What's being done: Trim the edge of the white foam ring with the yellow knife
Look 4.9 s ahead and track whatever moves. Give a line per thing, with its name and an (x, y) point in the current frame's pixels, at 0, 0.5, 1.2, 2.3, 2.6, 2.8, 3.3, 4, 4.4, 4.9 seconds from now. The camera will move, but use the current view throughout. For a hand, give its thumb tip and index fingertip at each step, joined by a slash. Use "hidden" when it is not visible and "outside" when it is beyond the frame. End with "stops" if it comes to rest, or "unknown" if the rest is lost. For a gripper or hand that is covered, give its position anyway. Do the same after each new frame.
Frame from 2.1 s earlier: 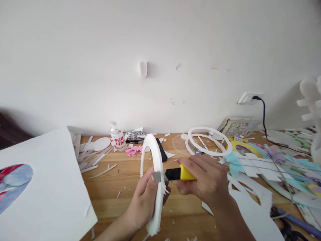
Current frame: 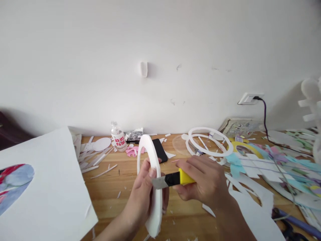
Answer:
white foam ring: (152, 184) (153, 186) (150, 184) (151, 183) (146, 190) (148, 191) (144, 188) (150, 188) stops
yellow utility knife: (180, 177) (177, 184) (174, 187) (187, 179) (177, 189) (172, 191) (185, 186) (171, 191) (187, 176) (179, 183)
left hand: (153, 166)/(160, 168) (150, 166)/(157, 179) (151, 164)/(156, 181) (153, 168)/(157, 179) (149, 170)/(153, 188) (144, 165)/(154, 182) (139, 161)/(149, 179) (147, 164)/(153, 184) (145, 165)/(152, 185) (148, 165)/(156, 187)
right hand: (173, 184)/(177, 167) (168, 189)/(175, 173) (170, 192)/(175, 174) (181, 182)/(185, 165) (171, 198)/(174, 175) (164, 197)/(171, 178) (176, 197)/(179, 174) (163, 192)/(171, 178) (178, 180)/(183, 165) (172, 188)/(177, 171)

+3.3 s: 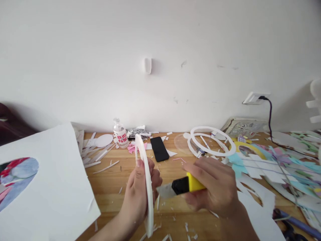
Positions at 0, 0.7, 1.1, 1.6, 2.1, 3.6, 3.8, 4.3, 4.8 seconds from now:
white foam ring: (146, 184) (152, 185) (151, 184) (152, 185) (152, 182) (155, 182) (156, 182) (156, 180) (153, 182)
yellow utility knife: (188, 183) (173, 188) (189, 174) (182, 181) (191, 170) (183, 176) (181, 182) (185, 176) (185, 180)
left hand: (142, 158)/(151, 176) (150, 160)/(155, 180) (148, 161)/(154, 181) (151, 162)/(158, 183) (150, 162)/(155, 185) (154, 166)/(159, 179) (155, 164)/(162, 176) (157, 167)/(159, 177) (159, 168)/(160, 171)
right hand: (179, 194)/(182, 172) (166, 189)/(174, 175) (181, 177)/(185, 163) (175, 185)/(179, 169) (185, 174)/(188, 161) (176, 180)/(181, 166) (176, 185)/(181, 168) (176, 181)/(181, 167) (182, 187)/(184, 168)

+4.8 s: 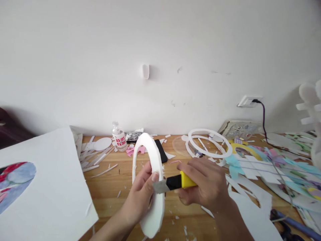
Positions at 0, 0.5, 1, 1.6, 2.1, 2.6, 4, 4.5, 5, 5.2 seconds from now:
white foam ring: (151, 184) (151, 190) (149, 187) (148, 182) (146, 182) hidden (145, 193) (148, 191) (151, 190) (156, 192)
yellow utility knife: (181, 181) (163, 199) (166, 183) (174, 185) (166, 188) (170, 177) (170, 184) (169, 182) (169, 180) (181, 169)
left hand: (156, 170)/(158, 173) (154, 170)/(152, 185) unknown
right hand: (178, 187)/(180, 170) (153, 211)/(165, 186) (157, 193)/(167, 176) (166, 190)/(173, 175) (161, 189)/(168, 176) (162, 183)/(169, 171) (163, 193)/(170, 177) (160, 189)/(168, 175) (163, 181)/(172, 171) (175, 172)/(180, 164)

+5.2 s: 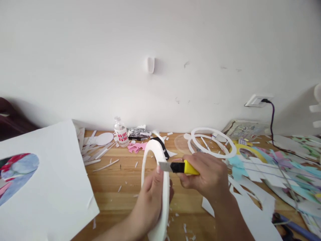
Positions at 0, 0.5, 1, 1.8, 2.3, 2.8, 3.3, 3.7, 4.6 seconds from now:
white foam ring: (158, 189) (151, 187) (150, 184) (152, 188) (150, 185) (156, 184) (156, 179) (156, 180) (150, 177)
yellow utility knife: (185, 167) (170, 187) (170, 184) (174, 176) (174, 181) (176, 181) (184, 175) (196, 168) (177, 177)
left hand: (159, 164)/(160, 186) (149, 155)/(154, 177) (150, 157)/(152, 180) (153, 157)/(154, 179) (149, 156)/(154, 177) (153, 162)/(158, 180) (158, 167)/(160, 182) (161, 170)/(164, 176) (150, 157)/(152, 175)
right hand: (178, 170)/(184, 162) (163, 188)/(172, 177) (163, 185)/(172, 173) (167, 179)/(176, 167) (169, 183)/(177, 172) (171, 180)/(178, 169) (175, 178)/(182, 168) (189, 170)/(193, 162) (169, 181)/(177, 169)

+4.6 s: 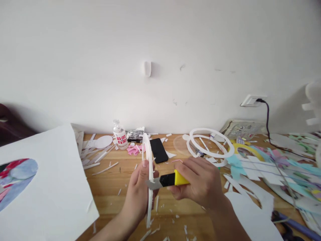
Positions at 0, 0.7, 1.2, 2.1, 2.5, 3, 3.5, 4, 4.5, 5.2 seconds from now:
white foam ring: (149, 179) (154, 181) (159, 181) (152, 178) (153, 179) (156, 174) (150, 174) (153, 174) (158, 178) (151, 183)
yellow utility knife: (175, 179) (179, 172) (179, 176) (169, 183) (170, 179) (184, 177) (176, 188) (180, 178) (179, 181) (172, 183)
left hand: (148, 159)/(151, 177) (152, 164)/(158, 183) (158, 172)/(161, 187) (147, 163)/(154, 181) (151, 164)/(157, 183) (153, 163)/(158, 171) (147, 165)/(154, 181) (149, 169)/(156, 180) (153, 169)/(164, 181) (146, 164)/(155, 184)
right hand: (167, 183)/(175, 171) (170, 178)/(178, 168) (174, 177)/(182, 166) (160, 189)/(171, 176) (165, 180)/(174, 170) (179, 179)/(184, 169) (169, 192)/(177, 177) (172, 182)/(180, 171) (173, 184)/(180, 171) (163, 192)/(172, 177)

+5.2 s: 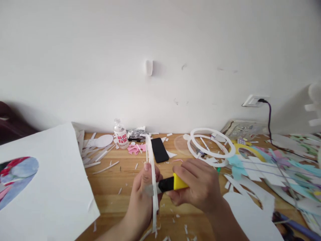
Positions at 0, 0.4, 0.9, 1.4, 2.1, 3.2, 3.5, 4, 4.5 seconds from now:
white foam ring: (153, 182) (156, 183) (155, 184) (151, 180) (155, 183) (157, 191) (157, 193) (153, 190) (155, 189)
yellow utility knife: (174, 183) (177, 180) (178, 184) (176, 185) (175, 179) (175, 184) (180, 174) (173, 186) (175, 181)
right hand: (165, 192)/(174, 176) (168, 184)/(178, 171) (172, 187)/(180, 175) (169, 190)/(178, 176) (170, 179)/(178, 169) (166, 189)/(176, 176) (170, 179)/(178, 169) (164, 188)/(174, 177) (169, 182)/(178, 172)

